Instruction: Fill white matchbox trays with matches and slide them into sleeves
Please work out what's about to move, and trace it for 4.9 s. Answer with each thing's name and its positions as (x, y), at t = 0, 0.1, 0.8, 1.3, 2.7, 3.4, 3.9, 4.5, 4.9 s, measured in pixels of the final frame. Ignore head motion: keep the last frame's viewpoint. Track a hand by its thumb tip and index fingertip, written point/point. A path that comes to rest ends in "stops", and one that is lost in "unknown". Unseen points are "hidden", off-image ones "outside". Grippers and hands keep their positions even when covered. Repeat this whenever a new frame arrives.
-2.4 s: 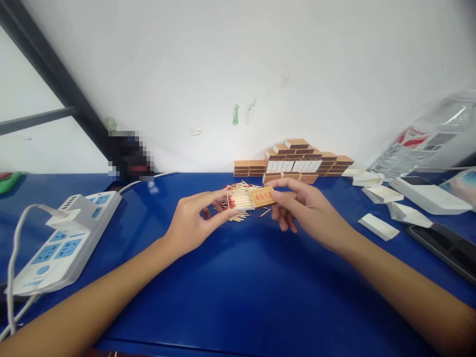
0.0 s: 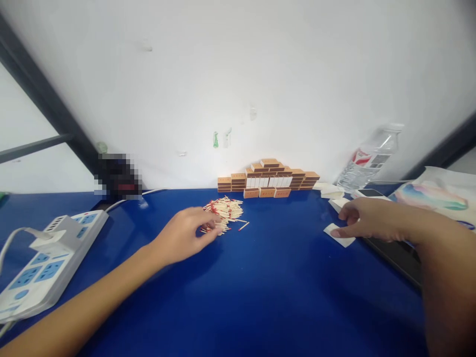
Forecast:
white matchbox tray: (339, 235) (337, 235) (232, 253) (233, 252) (227, 250) (224, 252) (222, 246) stops
red-tipped match: (243, 226) (243, 226) (243, 226) (235, 230) (227, 252) hidden hidden hidden hidden
left hand: (221, 229)/(223, 225) (217, 234)/(221, 229) (226, 266)/(225, 242) (228, 264)/(230, 248) (220, 260)/(223, 248) (220, 263)/(224, 249) (219, 257)/(220, 245) (220, 263)/(224, 249) (220, 259)/(221, 246)
right hand: (323, 212)/(333, 209) (316, 214)/(325, 212) (244, 226)/(243, 220) (244, 223)/(248, 227) (241, 230)/(244, 235) (229, 225)/(236, 231) (232, 236)/(234, 240) (228, 229)/(233, 233) (234, 224)/(240, 228)

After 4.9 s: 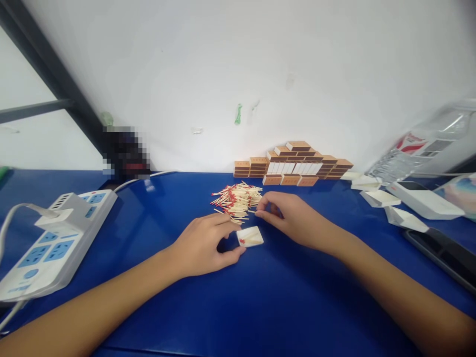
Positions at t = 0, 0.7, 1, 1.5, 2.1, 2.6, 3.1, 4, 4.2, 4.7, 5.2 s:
white matchbox tray: (250, 237) (243, 224) (254, 245) (256, 256) (254, 249) (247, 236) (247, 232) (248, 234) (248, 234) (252, 240) (252, 237)
left hand: (242, 248)/(243, 235) (238, 234)/(237, 224) (244, 257)/(247, 243) (245, 266)/(248, 252) (244, 261)/(247, 247) (239, 245)/(242, 233) (239, 242)/(242, 230) (239, 243)/(243, 230) (239, 244)/(244, 232) (242, 250)/(248, 234) (242, 247)/(244, 235)
right hand: (258, 212)/(264, 216) (250, 218)/(251, 221) (253, 206)/(252, 205) (237, 210)/(243, 212) (236, 209)/(245, 213) (245, 207)/(251, 214) (263, 211)/(269, 218) (258, 233)/(254, 237) (255, 235)/(255, 239) (245, 227)/(251, 235) (244, 221)/(248, 230)

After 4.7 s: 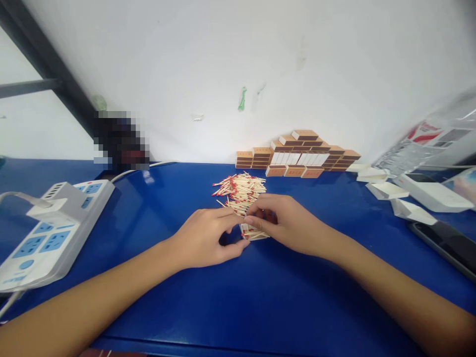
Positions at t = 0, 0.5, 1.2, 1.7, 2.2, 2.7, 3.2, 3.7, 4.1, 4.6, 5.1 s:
white matchbox tray: (254, 231) (254, 228) (248, 220) (249, 221) (251, 226) stops
left hand: (244, 241)/(251, 225) (244, 238)/(247, 226) (242, 230)/(243, 218) (242, 231)/(241, 223) (242, 235)/(246, 224) (243, 236)/(246, 224) (243, 237)/(247, 225) (243, 238)/(246, 229) (242, 239)/(242, 232) (243, 239)/(247, 226) (242, 239)/(247, 226)
right hand: (247, 218)/(254, 226) (247, 211)/(251, 222) (260, 222)/(266, 225) (261, 216)/(267, 223) (254, 233)/(263, 239) (259, 223)/(261, 227) (259, 219)/(264, 223) (253, 227)/(258, 232) (251, 234)/(257, 238) (259, 224)/(260, 229) (255, 226)/(258, 229)

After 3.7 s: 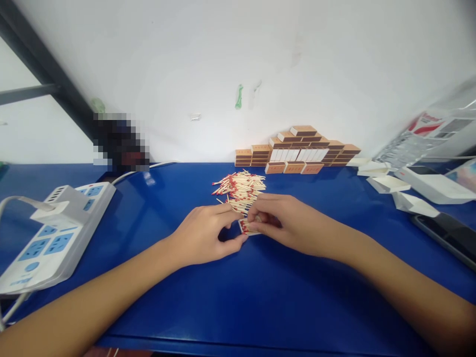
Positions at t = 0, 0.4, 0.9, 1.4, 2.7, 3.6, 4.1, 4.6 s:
right hand: (252, 225)/(257, 230) (250, 232)/(257, 236) (259, 222)/(259, 227) (254, 224)/(258, 227) (256, 225)/(264, 231) (268, 209)/(271, 211) (261, 218)/(267, 223) (263, 202)/(264, 202)

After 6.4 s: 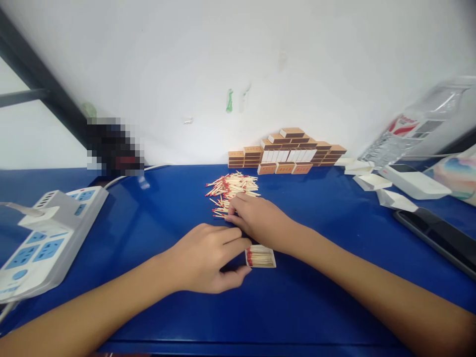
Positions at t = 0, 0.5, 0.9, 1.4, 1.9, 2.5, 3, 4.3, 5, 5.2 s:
white matchbox tray: (260, 257) (247, 229) (245, 227) (245, 227) (246, 228) (245, 229) (251, 236) (250, 236) (257, 249) (255, 247)
left hand: (246, 265)/(251, 251) (237, 240)/(238, 229) (236, 237)/(236, 227) (236, 237)/(237, 226) (237, 238)/(235, 229) (237, 240)/(235, 233) (241, 247)/(243, 232) (240, 247)/(239, 236) (244, 261)/(246, 249) (243, 258)/(242, 249)
right hand: (228, 215)/(234, 218) (252, 208)/(259, 214) (250, 223)/(256, 227) (252, 227)/(260, 231) (243, 226)/(251, 229) (243, 231)/(253, 234) (252, 214)/(258, 220) (249, 208)/(257, 214) (243, 211)/(245, 211) (241, 210)/(245, 213)

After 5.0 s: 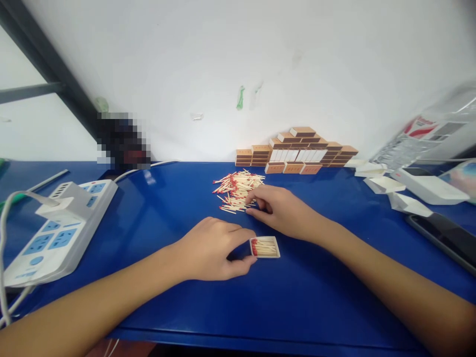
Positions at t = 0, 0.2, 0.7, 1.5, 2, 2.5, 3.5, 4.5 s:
white matchbox tray: (265, 247) (262, 244) (258, 233) (257, 229) stops
small bunch of matches: hidden hidden (261, 208) (266, 210) (264, 211) (266, 211) (252, 222) (255, 225)
left hand: (251, 257)/(253, 246) (250, 255)/(249, 246) (248, 243)/(250, 231) (245, 239)/(250, 225) stops
right hand: (251, 209)/(252, 208) (248, 208)/(253, 211) (269, 208)/(275, 213) (268, 205)/(273, 210) (265, 209)/(275, 215) (269, 209)/(277, 216) (260, 225)/(266, 229) (267, 225)/(275, 231)

